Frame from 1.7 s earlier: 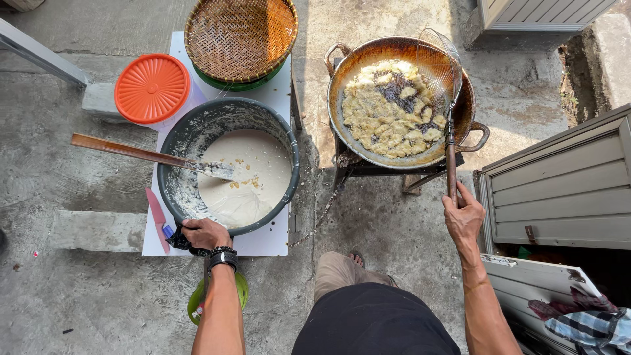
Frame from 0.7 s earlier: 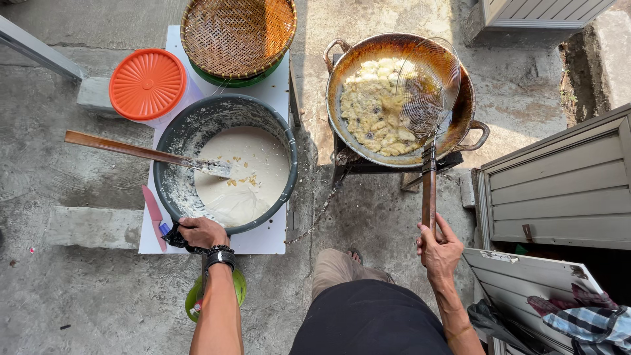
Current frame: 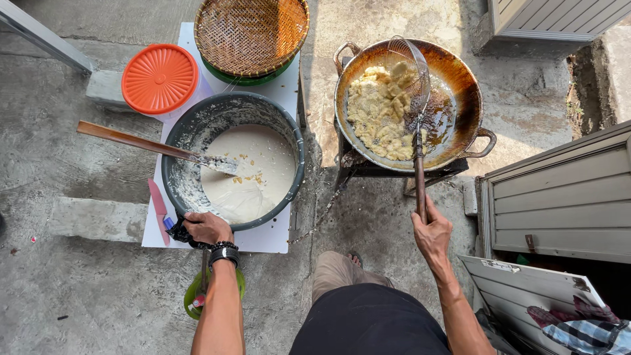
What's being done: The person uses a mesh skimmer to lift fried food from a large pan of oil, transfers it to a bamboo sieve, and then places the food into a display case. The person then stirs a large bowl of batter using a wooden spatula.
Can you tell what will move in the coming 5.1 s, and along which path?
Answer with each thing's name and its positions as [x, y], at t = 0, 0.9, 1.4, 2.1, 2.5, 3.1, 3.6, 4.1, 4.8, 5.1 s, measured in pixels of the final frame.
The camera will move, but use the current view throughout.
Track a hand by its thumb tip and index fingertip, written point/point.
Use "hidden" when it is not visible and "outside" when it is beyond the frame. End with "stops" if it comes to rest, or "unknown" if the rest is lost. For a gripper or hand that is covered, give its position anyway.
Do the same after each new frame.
wire mesh skimmer with wooden handle: [417, 118] [406, 139] [453, 118] [407, 131] [401, 127] [453, 138] [400, 121] [420, 130] [404, 132] [402, 115]
batch of battered fritters: [381, 110] [401, 119] [400, 115] [390, 105] [383, 126] [391, 120] [375, 109] [389, 123] [386, 115] [379, 101]
right hand: [415, 213]/[428, 192] [407, 230]/[417, 210] [442, 217]/[452, 200] [403, 210]/[408, 198] [413, 235]/[424, 215] [427, 223]/[435, 210] [406, 212]/[414, 193] [429, 242]/[441, 222] [391, 209]/[396, 193] [401, 214]/[412, 189]

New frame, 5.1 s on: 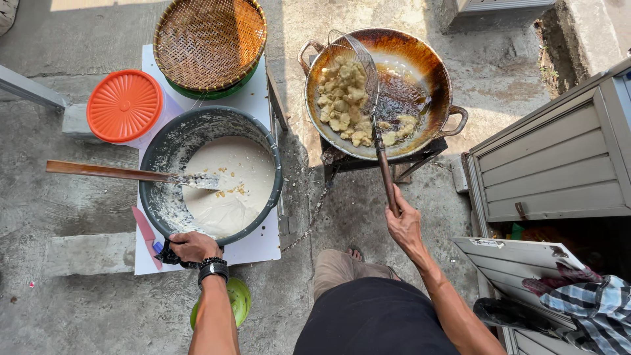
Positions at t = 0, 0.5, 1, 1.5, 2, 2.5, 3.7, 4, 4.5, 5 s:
wire mesh skimmer with wooden handle: [373, 110] [427, 107] [383, 128] [374, 128] [439, 122] [375, 121] [392, 119] [401, 131] [420, 138] [419, 135]
batch of battered fritters: [349, 101] [371, 121] [361, 108] [358, 119] [369, 117] [353, 109] [362, 117] [366, 115] [374, 110] [374, 110]
right hand: [387, 208]/[393, 182] [425, 213]/[436, 186] [383, 202]/[385, 185] [396, 232]/[403, 206] [426, 220]/[438, 196] [381, 199]/[384, 180] [396, 213]/[404, 193] [409, 231]/[419, 213] [412, 236]/[423, 217] [415, 230]/[424, 213]

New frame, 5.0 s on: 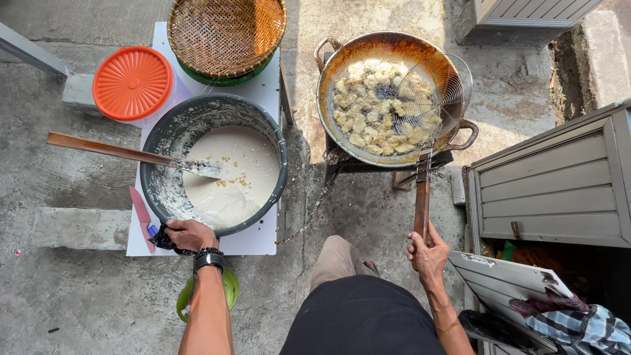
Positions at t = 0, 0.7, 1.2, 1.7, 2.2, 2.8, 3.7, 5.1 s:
wire mesh skimmer with wooden handle: [428, 138] [395, 134] [377, 131] [370, 137] [351, 106] [288, 138] [425, 117] [392, 140]
batch of battered fritters: [385, 108] [384, 108] [381, 109] [384, 107] [370, 112] [370, 112] [370, 112] [380, 112]
right hand: [415, 233]/[425, 216] [405, 228]/[413, 209] [386, 223]/[394, 202] [382, 218]/[386, 199] [385, 247]/[394, 218] [351, 249]/[347, 236] [417, 211]/[418, 204] [399, 231]/[407, 216]

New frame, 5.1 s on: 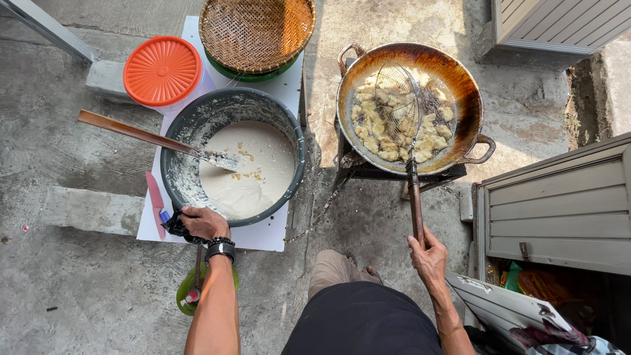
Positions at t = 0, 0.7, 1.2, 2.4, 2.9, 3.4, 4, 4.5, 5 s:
wire mesh skimmer with wooden handle: [408, 146] [435, 133] [452, 138] [405, 149] [469, 135] [435, 129] [405, 138] [413, 165] [407, 149]
right hand: [409, 237]/[417, 223] [421, 225]/[426, 214] [435, 240]/[448, 226] [409, 259]/[421, 240] [437, 212]/[446, 201] [429, 230]/[445, 215] [412, 220]/[409, 209] [418, 266]/[422, 248] [408, 244]/[415, 227]

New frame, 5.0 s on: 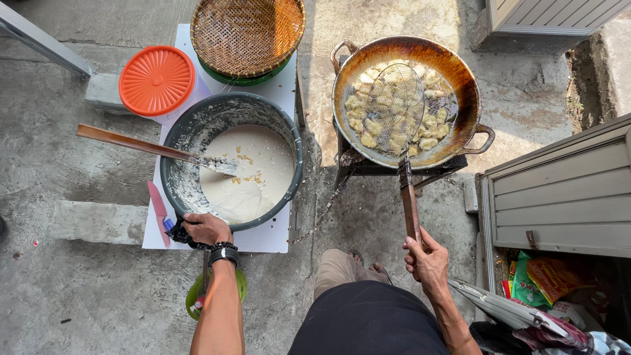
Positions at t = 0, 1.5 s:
wire mesh skimmer with wooden handle: [403, 146] [401, 125]

